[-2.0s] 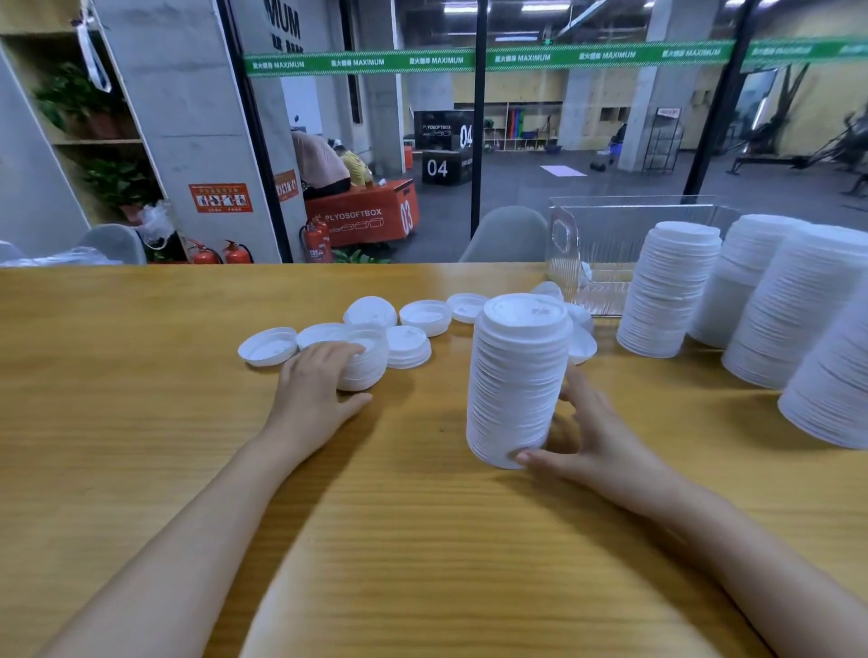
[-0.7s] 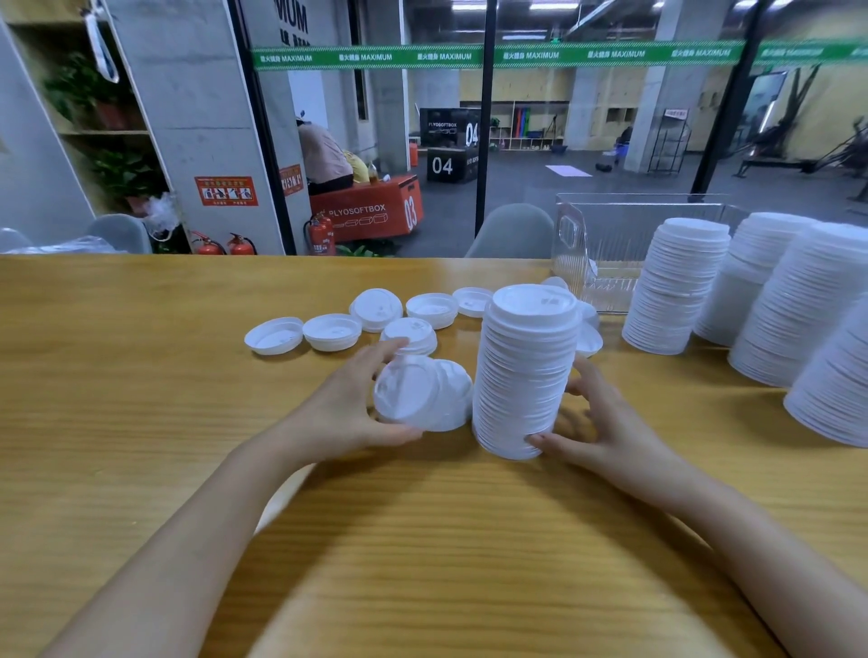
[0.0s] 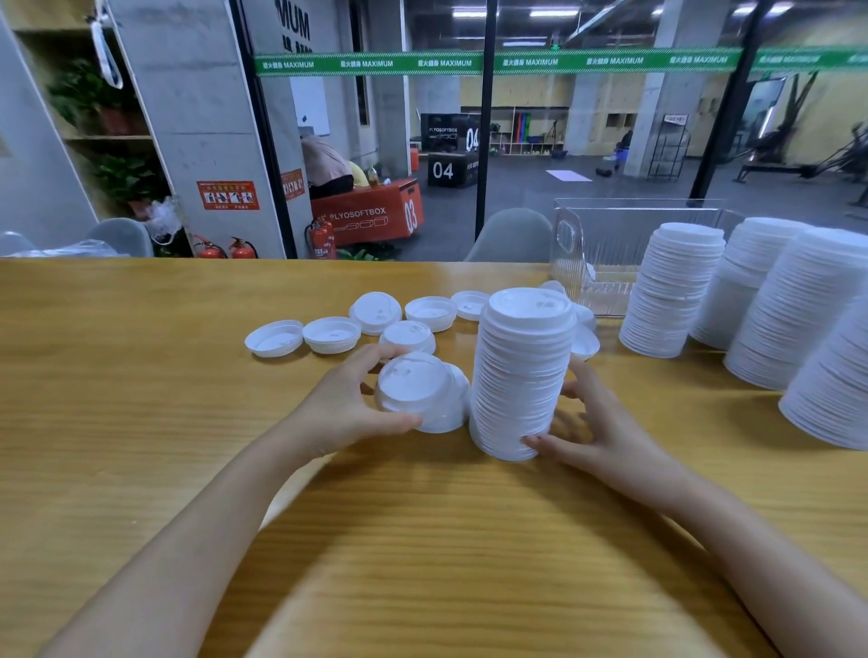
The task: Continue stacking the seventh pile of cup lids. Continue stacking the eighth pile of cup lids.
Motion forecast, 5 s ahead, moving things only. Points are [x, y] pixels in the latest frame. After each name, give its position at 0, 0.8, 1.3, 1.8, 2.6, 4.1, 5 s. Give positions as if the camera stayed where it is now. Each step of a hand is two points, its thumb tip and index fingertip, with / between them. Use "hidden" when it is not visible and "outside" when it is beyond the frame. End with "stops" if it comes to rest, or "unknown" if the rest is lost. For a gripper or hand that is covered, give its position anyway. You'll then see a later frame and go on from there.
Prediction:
tall stack of white lids: [519, 376] [519, 376] [519, 376] [519, 376] [519, 376] [517, 369] [706, 327]
white cup lid: [414, 381] [442, 290] [530, 296] [530, 302] [530, 302] hidden hidden
white cup lid: hidden [432, 418] [432, 418] [432, 418] [426, 354] [529, 297] [736, 264]
left hand: [421, 421]/[417, 353] [456, 326]/[426, 272] [542, 328]/[525, 278] [499, 360]/[470, 280] [431, 385]/[408, 331] [483, 426]/[464, 358] [603, 400]/[594, 354]
right hand: [526, 445]/[540, 351] [534, 418]/[560, 328] [539, 407]/[559, 324] [541, 408]/[560, 324] [540, 413]/[555, 335] [494, 456]/[535, 348] [655, 382]/[720, 346]

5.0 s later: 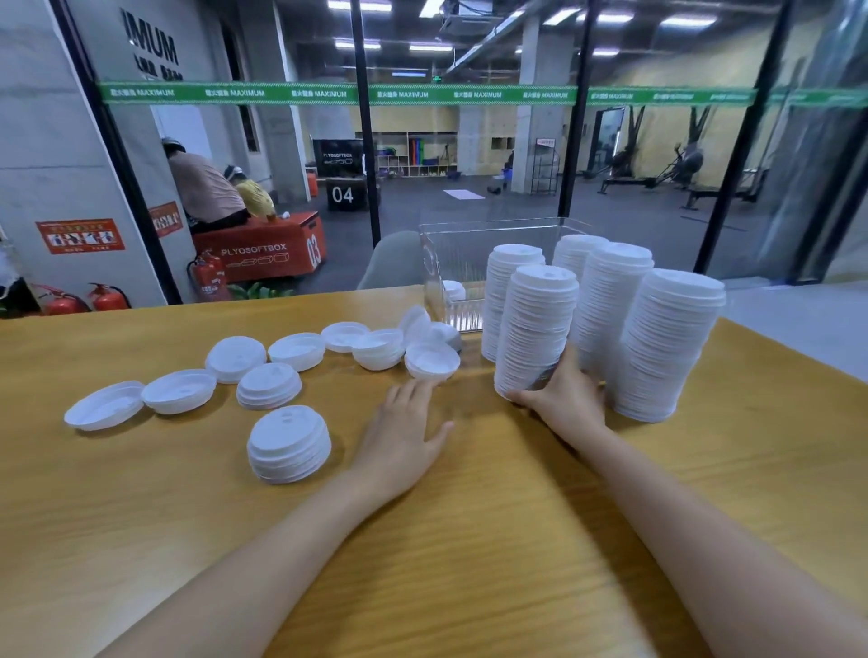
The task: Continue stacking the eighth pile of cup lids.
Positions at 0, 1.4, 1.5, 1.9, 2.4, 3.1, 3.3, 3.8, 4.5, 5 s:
short stack of white lids: [289, 444] [278, 445] [277, 444] [272, 466] [271, 475] [276, 498] stops
small stack of white lids: [269, 385] [269, 385] [269, 385] [269, 385] [269, 385] [269, 385] [263, 386] [218, 474] stops
white cup lid: [236, 357] [236, 357] [236, 357] [236, 357] [236, 357] [236, 357] [236, 349] [278, 489] stops
few nested white lids: [297, 351] [297, 351] [297, 351] [297, 351] [297, 351] [297, 351] [283, 345] [358, 479] stops
white cup lid: [345, 335] [345, 335] [345, 335] [345, 335] [345, 335] [345, 335] [345, 335] [345, 335] [349, 335] [356, 379]
small stack of white lids: [378, 349] [378, 349] [378, 349] [378, 349] [378, 349] [378, 349] [378, 349] [378, 349] [378, 349] [323, 417]
few nested white lids: [431, 360] [431, 360] [431, 360] [431, 360] [431, 360] [431, 360] [431, 360] [431, 360] [426, 367] [417, 417]
white cup lid: [415, 323] [415, 323] [415, 323] [415, 323] [415, 323] [415, 323] [415, 323] [415, 323] [411, 323] [401, 367]
few nested white lids: [442, 335] [442, 335] [442, 335] [442, 335] [442, 335] [442, 335] [442, 335] [442, 335] [441, 353] [439, 368]
left hand: [453, 416]/[443, 373] [260, 489]/[257, 399] [263, 491]/[259, 401] [247, 506]/[258, 405] [227, 437]/[259, 433] [227, 360]/[230, 344] [247, 356]/[246, 334] [253, 349]/[266, 344] [367, 343]/[375, 349] [344, 384]/[360, 411]
right hand: [501, 390]/[551, 349] [289, 439]/[301, 386] [282, 458]/[291, 390] [283, 492]/[278, 428] [274, 508]/[269, 435] [242, 377]/[254, 352] [258, 377]/[267, 354] [333, 372]/[340, 352] [369, 339]/[394, 328] [363, 423]/[389, 399]

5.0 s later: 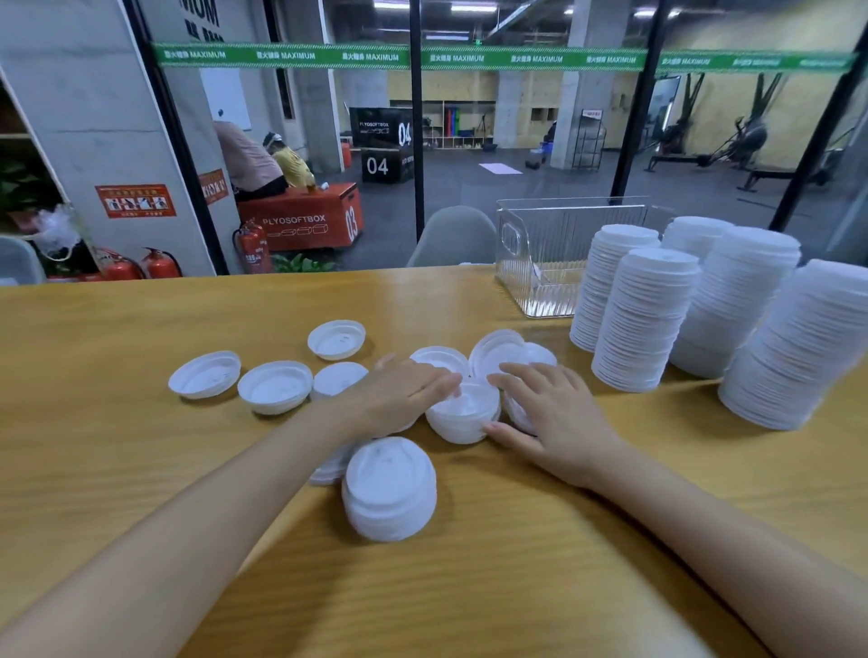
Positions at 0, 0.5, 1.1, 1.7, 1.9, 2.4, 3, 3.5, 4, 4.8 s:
short stack of white lids: [389, 488] [389, 488] [389, 488] [389, 488] [389, 488] [389, 488] [466, 549] [457, 543] [473, 545] [492, 541]
small stack of white lids: [332, 468] [332, 468] [332, 468] [332, 468] [332, 468] [373, 550] [306, 600] stops
white cup lid: [336, 339] [336, 339] [352, 346] [400, 411] stops
white cup lid: [439, 362] [453, 368] [467, 375] stops
small stack of white lids: [462, 411] outside outside outside outside outside [676, 639] [665, 585] [628, 605] [636, 585]
few nested white lids: [519, 408] [561, 405] stops
white cup lid: [205, 374] [205, 374] [230, 381] [270, 423] [288, 441] stops
few nested white lids: [275, 387] [283, 394] [292, 403] [339, 499] [331, 503] [310, 514] stops
left hand: [456, 372]/[459, 398] [318, 363]/[316, 338] [307, 387]/[311, 367] [351, 462]/[357, 412] [387, 560]/[393, 485] [404, 611]/[398, 516] [526, 630]/[489, 493] [516, 650]/[471, 500] [532, 656]/[487, 499] outside/[501, 497]
right hand: [483, 416]/[489, 388] [360, 377]/[360, 345] [341, 381]/[333, 377] [420, 412]/[404, 387] [461, 556]/[438, 467] [485, 644]/[466, 501] [580, 546]/[591, 430] [576, 528]/[613, 419] [606, 530]/[546, 436] [569, 502]/[566, 441]

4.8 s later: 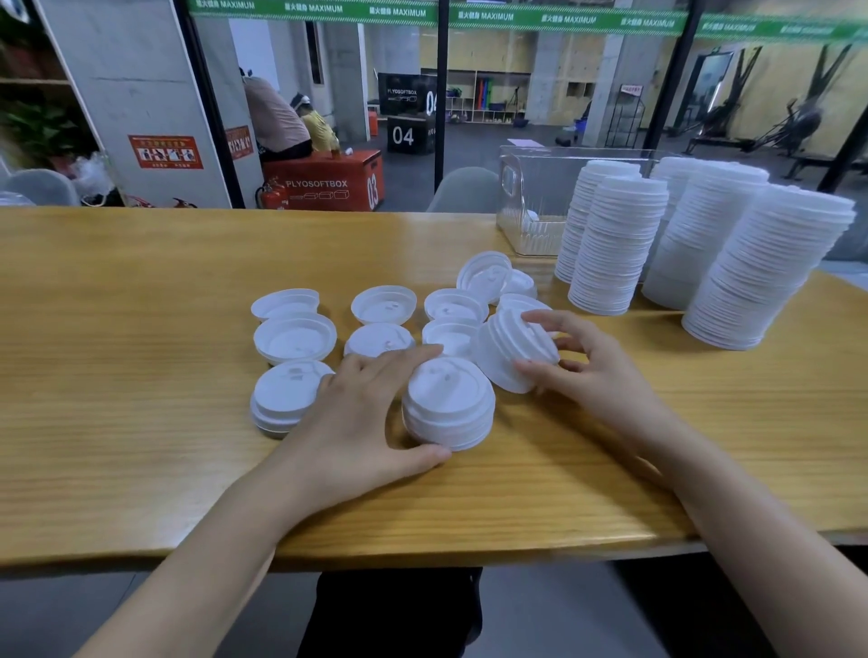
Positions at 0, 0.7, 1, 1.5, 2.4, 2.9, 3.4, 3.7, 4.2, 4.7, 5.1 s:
short stack of white lids: [448, 403] [426, 401] [433, 410] [443, 421] [437, 413] stops
small stack of white lids: [515, 349] [514, 342] [417, 343] [366, 389] [393, 388] [392, 388] [386, 391] [383, 390] hidden hidden hidden
white cup lid: hidden hidden [494, 353] [494, 353] [504, 356] [485, 358] [488, 353] [490, 340] [402, 379] [407, 381] [409, 382]
left hand: [452, 459]/[449, 346] [435, 460]/[418, 352] [427, 441]/[404, 341] [424, 449]/[403, 330] [423, 441]/[411, 358] [422, 442]/[413, 360] [421, 440]/[413, 361] [428, 450]/[412, 351] [419, 440]/[404, 335] [421, 436]/[404, 341] [420, 433]/[407, 341]
right hand: [511, 365]/[515, 319] [513, 350]/[523, 305] [447, 377]/[450, 329] [428, 423]/[415, 370] [500, 375]/[506, 333] [495, 375]/[488, 341] [492, 378]/[492, 339] [493, 361]/[497, 323] [421, 416]/[407, 371] [484, 394]/[495, 323] [483, 406]/[490, 340]

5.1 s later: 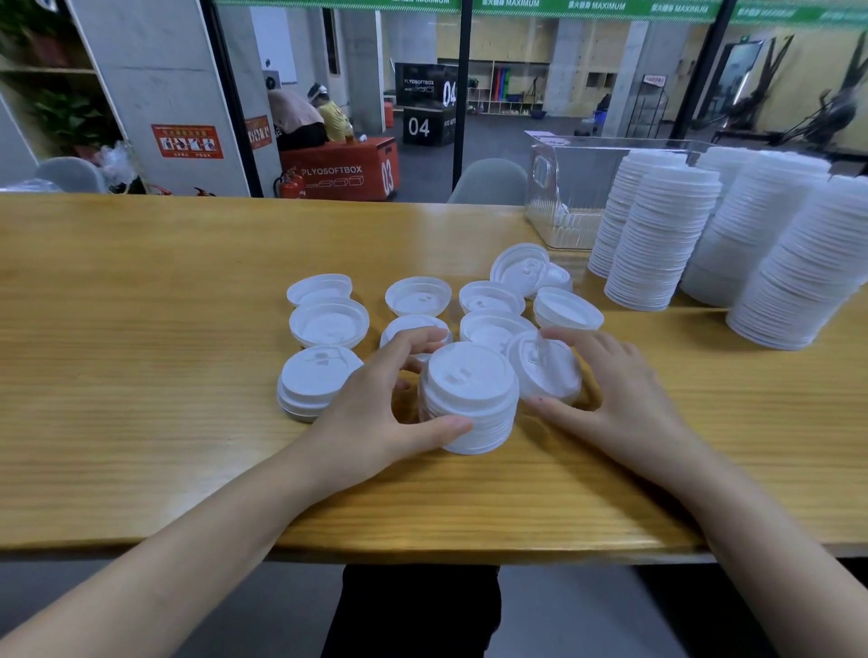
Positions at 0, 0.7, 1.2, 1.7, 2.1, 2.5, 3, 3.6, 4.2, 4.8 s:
white cup lid: [545, 370] [508, 342] [468, 367] [469, 372] [475, 388] [483, 396] [484, 395] [484, 394] [481, 393] hidden
few nested white lids: [568, 311] [568, 311] [568, 311] [568, 311] [568, 311] [572, 317] [559, 311] [560, 395] [563, 384] [471, 356]
left hand: [472, 427]/[454, 333] [470, 430]/[451, 330] [470, 429]/[452, 323] [474, 417]/[464, 338] [456, 415]/[448, 360] [463, 423]/[451, 361] [462, 422]/[451, 364] [462, 423]/[451, 363] [462, 424]/[453, 360] [409, 376]/[427, 341]
right hand: [530, 401]/[536, 333] [516, 377]/[507, 333] [475, 404]/[460, 358] [493, 375]/[480, 333] [497, 398]/[483, 355] [567, 328]/[578, 292] [595, 298]/[583, 297] [561, 401]/[565, 343] [560, 402]/[556, 354] [477, 392]/[468, 344]

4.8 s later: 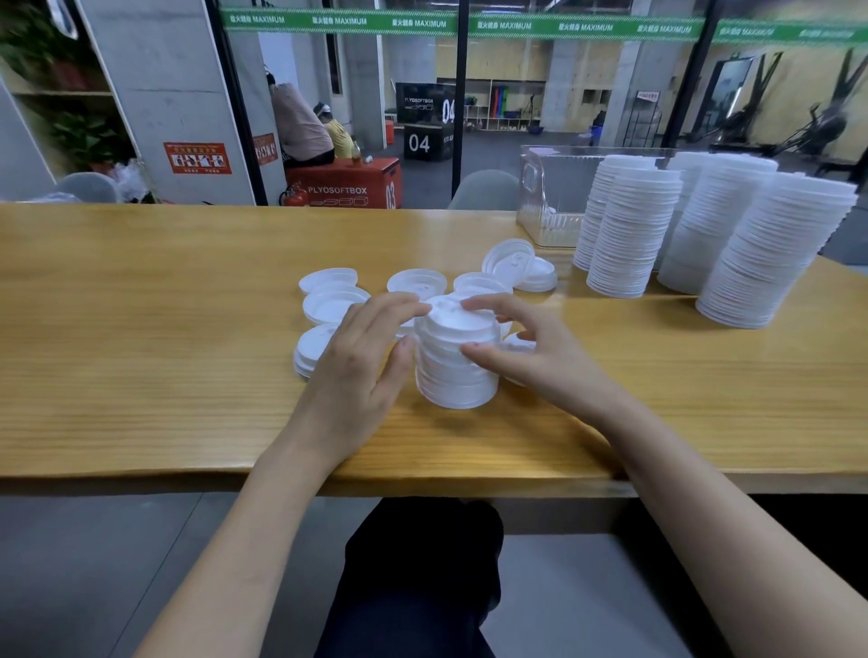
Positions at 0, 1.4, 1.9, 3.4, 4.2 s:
small stack of white lids: [315, 350] [315, 350] [315, 350] [347, 355] [358, 359]
white cup lid: [521, 347] [543, 318] [462, 316] [463, 324] [462, 324]
left hand: [407, 336]/[422, 310] [416, 342]/[432, 319] [415, 344]/[427, 308] [353, 362]/[325, 318] [374, 380]/[361, 331]
right hand: [464, 349]/[457, 312] [535, 335]/[535, 309] [462, 352]/[456, 315] [480, 360]/[483, 304] [479, 362]/[479, 304]

